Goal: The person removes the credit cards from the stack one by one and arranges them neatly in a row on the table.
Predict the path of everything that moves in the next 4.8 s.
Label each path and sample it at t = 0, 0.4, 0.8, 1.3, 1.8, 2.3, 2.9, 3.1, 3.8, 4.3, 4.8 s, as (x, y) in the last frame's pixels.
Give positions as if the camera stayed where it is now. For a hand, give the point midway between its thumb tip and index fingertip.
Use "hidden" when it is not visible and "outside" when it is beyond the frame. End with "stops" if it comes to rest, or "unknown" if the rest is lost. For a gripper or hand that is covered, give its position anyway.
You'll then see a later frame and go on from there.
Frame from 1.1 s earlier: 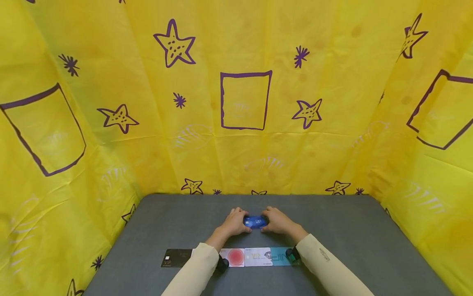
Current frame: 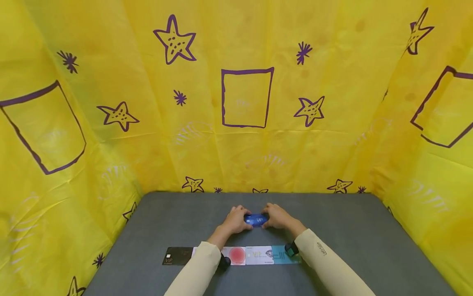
blue VIP card: (256, 220) (256, 220) (256, 220) (258, 221) (261, 219) (267, 219) (274, 220) (277, 221) (288, 229) (295, 236) (301, 242)
left hand: (250, 223) (250, 223) (250, 223) (251, 225) (254, 223) (259, 223) (266, 223) (269, 225) (281, 234) (287, 241) (293, 247)
right hand: (260, 223) (259, 224) (259, 224) (261, 225) (264, 223) (270, 223) (279, 224) (281, 225) (292, 233) (298, 240) (304, 247)

